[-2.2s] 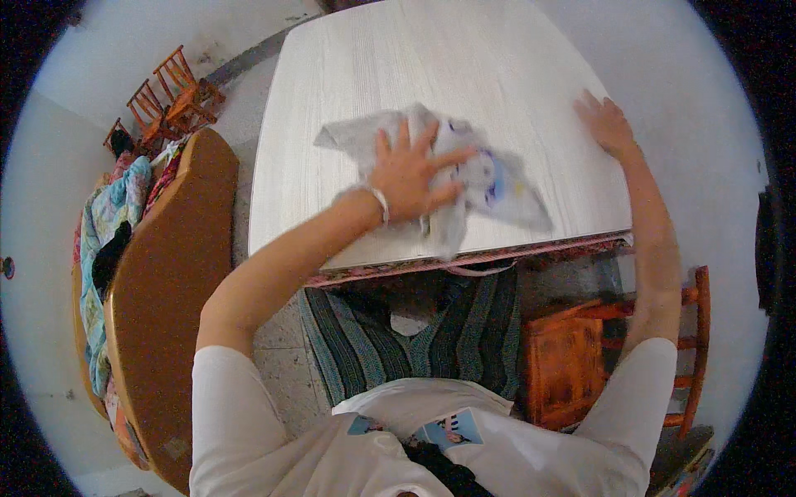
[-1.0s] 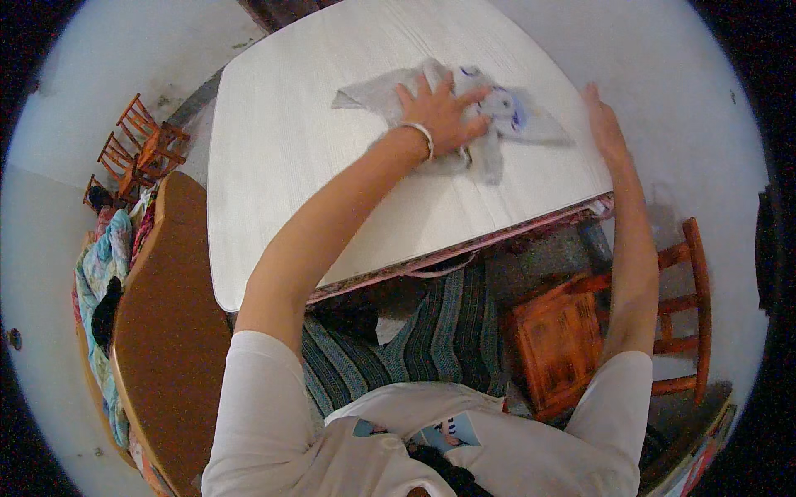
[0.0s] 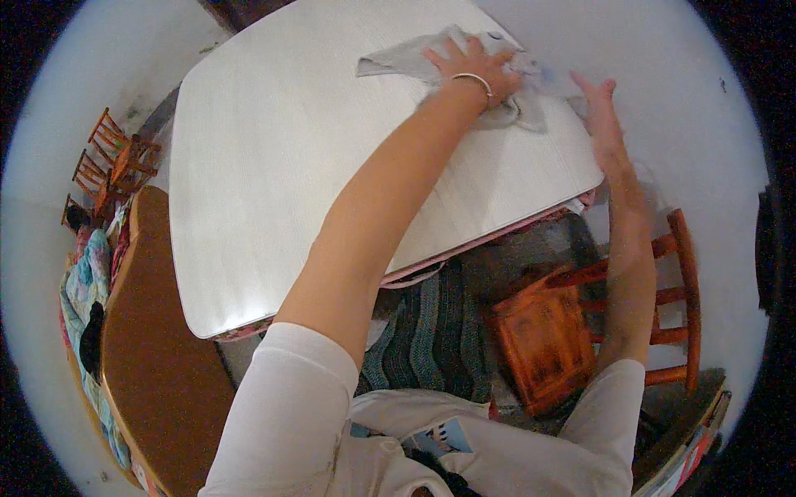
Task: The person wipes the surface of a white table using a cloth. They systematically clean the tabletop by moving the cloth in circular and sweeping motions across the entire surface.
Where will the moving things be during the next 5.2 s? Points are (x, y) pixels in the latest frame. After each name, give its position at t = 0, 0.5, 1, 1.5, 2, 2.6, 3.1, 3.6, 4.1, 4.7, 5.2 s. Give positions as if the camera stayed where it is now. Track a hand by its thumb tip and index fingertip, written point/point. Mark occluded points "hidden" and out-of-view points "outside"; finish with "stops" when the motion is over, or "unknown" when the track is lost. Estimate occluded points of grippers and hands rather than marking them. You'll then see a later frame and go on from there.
gray cloth with blue cartoon print: (498, 142) (506, 115) (515, 166) (529, 160) (499, 128) (391, 93) (460, 61) (421, 67) (380, 208) (346, 73) (349, 225)
right hand: (609, 82)/(576, 75) (649, 112)/(601, 90) (585, 53)/(560, 61) (535, 55)/(538, 58) (502, 75)/(522, 46) (558, 65)/(571, 62) (569, 69)/(588, 57) (541, 71)/(564, 60) (537, 70)/(555, 62) (525, 74)/(544, 64) (533, 80)/(542, 68)

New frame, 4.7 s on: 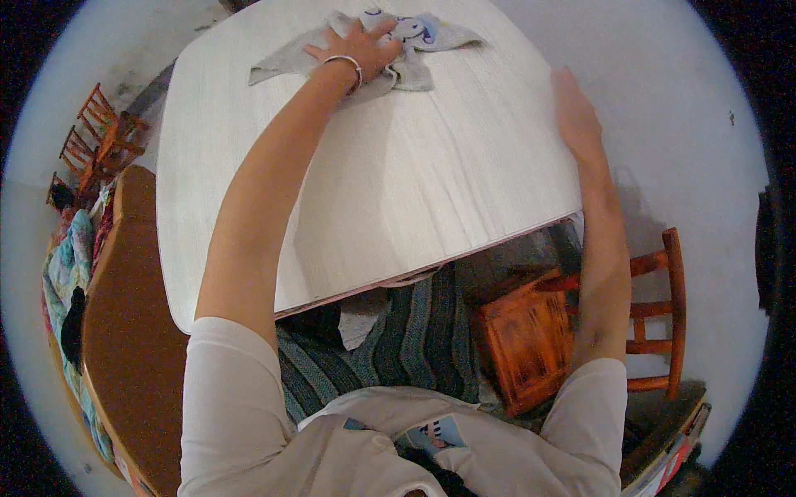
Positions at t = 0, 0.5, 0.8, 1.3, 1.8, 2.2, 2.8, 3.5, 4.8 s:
gray cloth with blue cartoon print: (371, 52) (374, 213) (353, 183) (344, 75) (310, 264) (315, 156) (341, 143) (290, 223) (285, 222)
left hand: (405, 49)/(399, 23) (404, 232)/(423, 183) (383, 196)/(393, 145) (375, 74)/(364, 46) (342, 281)/(353, 227) (344, 162)/(342, 117) (373, 154)/(370, 110) (317, 234)/(323, 185) (311, 234)/(314, 180)
right hand: (558, 80)/(573, 73) (562, 86)/(569, 76) (559, 85)/(574, 74) (555, 82)/(565, 73) (565, 93)/(563, 79) (565, 103)/(575, 89) unknown

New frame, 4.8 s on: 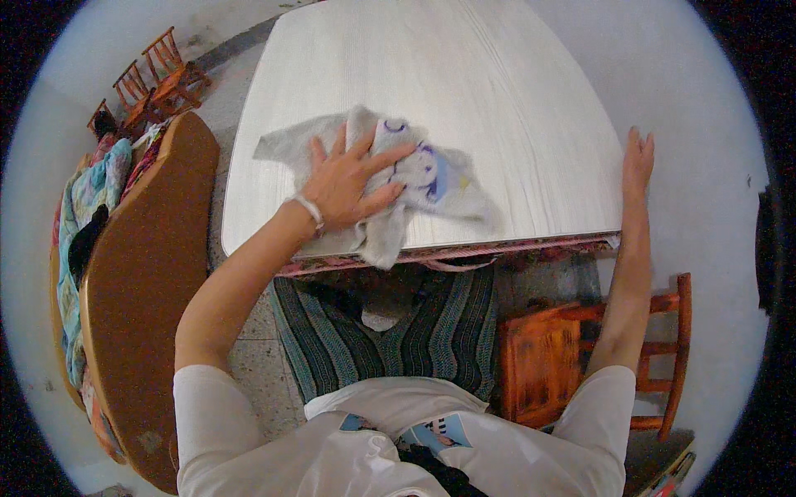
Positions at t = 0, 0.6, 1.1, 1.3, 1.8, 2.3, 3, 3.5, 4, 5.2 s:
gray cloth with blue cartoon print: (376, 176) (424, 122) (380, 201) (408, 153) (443, 77) (384, 201) (425, 79) (400, 155) (391, 142) (406, 133)
left hand: (398, 191)/(410, 148) (455, 130)/(455, 97) (402, 217)/(418, 171) (434, 166)/(443, 123) (475, 81)/(466, 52) (400, 219)/(419, 172) (453, 80)/(448, 53) (425, 169)/(435, 125) (407, 157)/(414, 116) (429, 141)/(434, 105)
right hand: (631, 128)/(649, 134) (631, 148)/(647, 132) (646, 153)/(639, 139) (644, 150)/(639, 138) (642, 153)/(637, 157) (646, 146)/(641, 151) (641, 148)/(634, 155) (632, 138)/(630, 148) (642, 137)/(638, 149) (629, 134)/(624, 128)

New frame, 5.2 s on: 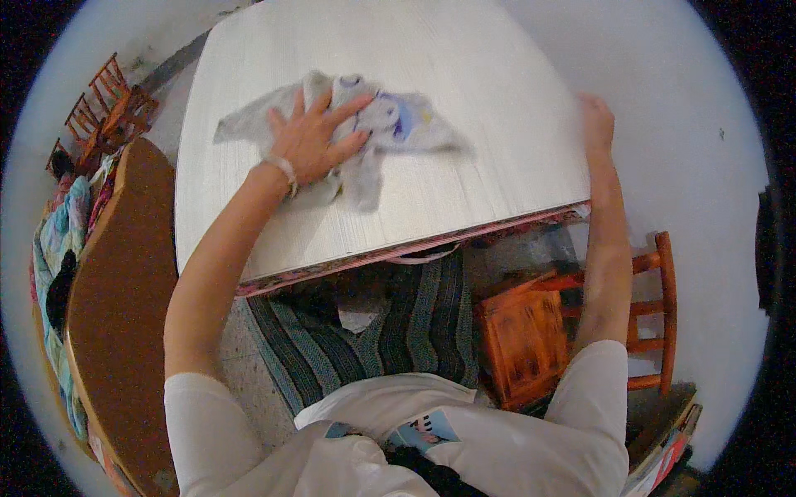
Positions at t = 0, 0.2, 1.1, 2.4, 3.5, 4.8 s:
gray cloth with blue cartoon print: (340, 134) (349, 77) (246, 152) (266, 97) (341, 55) (439, 53)
left hand: (365, 139)/(366, 99) (376, 78)/(367, 49) (256, 157)/(249, 121) (281, 96)/(274, 68) (367, 54)/(360, 28) (464, 56)/(459, 32)
right hand: (585, 99)/(579, 93) (582, 95)/(579, 91) (579, 90)/(582, 85) (569, 89)/(572, 84) (561, 74)/(571, 74) (559, 84)/(569, 80)

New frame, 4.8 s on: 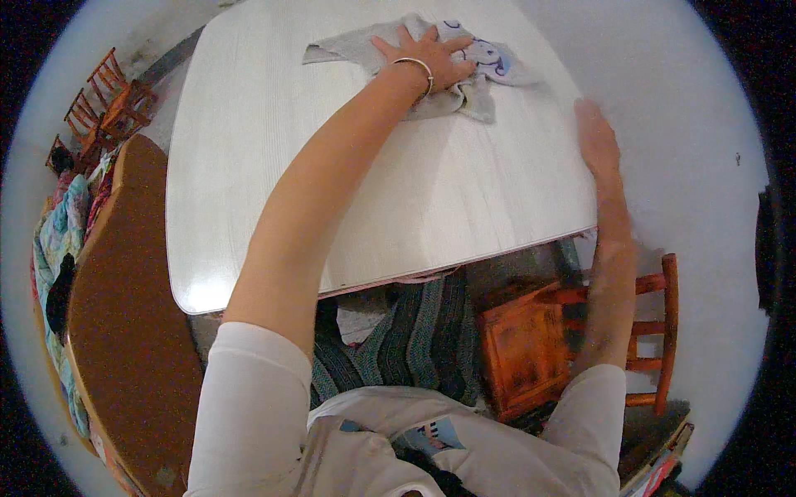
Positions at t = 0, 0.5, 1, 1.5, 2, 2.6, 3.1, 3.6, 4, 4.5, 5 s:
gray cloth with blue cartoon print: (442, 65) (420, 152) (437, 107) (321, 196) (516, 85) (471, 135) (286, 202) (338, 83) (239, 221) (238, 149) (360, 220)
left hand: (470, 71)/(466, 41) (453, 178)/(464, 123) (267, 257)/(249, 213) (259, 262)/(238, 220) (251, 261)/(238, 218) (250, 263)/(225, 215) (236, 267)/(200, 217) (235, 261)/(200, 213) (249, 241)/(206, 187) (265, 133)/(232, 100) (399, 245)/(425, 212)
right hand: (576, 105)/(586, 100) (576, 100)/(588, 87) (459, 126)/(456, 94) (339, 216)/(331, 170) (507, 100)/(522, 75) (484, 160)/(484, 120) (293, 229)/(272, 187) (334, 106)/(338, 67) (255, 221)/(233, 189) (607, 131)/(617, 123) (595, 133)/(606, 118)

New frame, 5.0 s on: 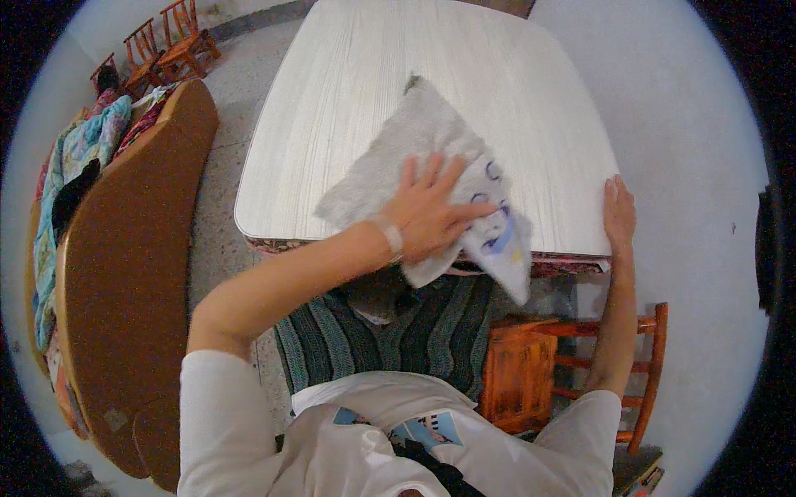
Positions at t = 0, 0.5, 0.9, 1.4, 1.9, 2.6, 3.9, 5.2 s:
gray cloth with blue cartoon print: (435, 193) (335, 161) (365, 107) (292, 194) (440, 128) (332, 96) (522, 149) (423, 121)
left hand: (462, 220)/(488, 199) (356, 156)/(359, 118) (391, 97)/(374, 79) (309, 197)/(305, 173) (466, 133)/(457, 108) (344, 82)/(330, 68) (307, 172)/(302, 138) (303, 163)/(300, 132)
right hand: (608, 184)/(618, 177) (602, 186)/(611, 178) (598, 188)/(606, 181) (596, 190)/(608, 184) (594, 183)/(606, 176) (594, 184)/(607, 178) (537, 161)/(539, 139) (433, 124)/(425, 110)

